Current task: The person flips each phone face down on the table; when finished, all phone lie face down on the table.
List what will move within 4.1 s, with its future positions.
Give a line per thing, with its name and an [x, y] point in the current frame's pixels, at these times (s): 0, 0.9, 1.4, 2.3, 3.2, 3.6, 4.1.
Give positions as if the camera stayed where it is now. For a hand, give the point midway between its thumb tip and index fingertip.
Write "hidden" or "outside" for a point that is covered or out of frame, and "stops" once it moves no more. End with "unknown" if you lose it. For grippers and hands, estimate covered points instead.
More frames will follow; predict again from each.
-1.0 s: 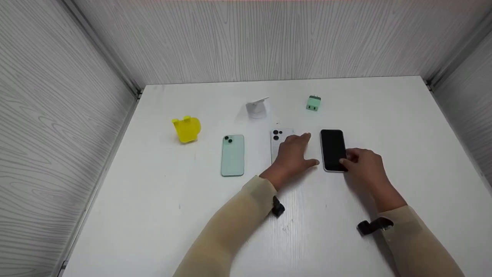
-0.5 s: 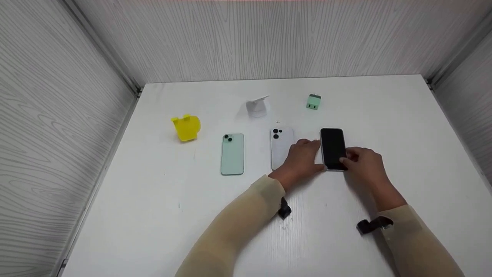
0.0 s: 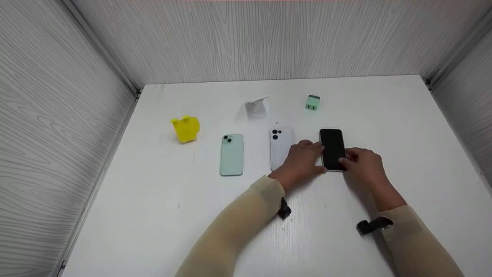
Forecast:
left hand: [321, 154] [321, 154] [322, 154] [323, 154] [323, 126] [327, 125] [328, 122]

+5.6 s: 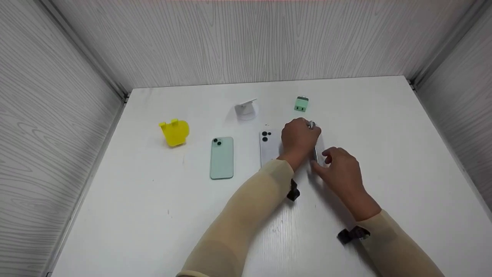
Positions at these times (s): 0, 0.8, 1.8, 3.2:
light blue phone: [314, 145] [318, 147] [320, 146] [323, 150]
right hand: [315, 156] [319, 154] [324, 159] [328, 159]

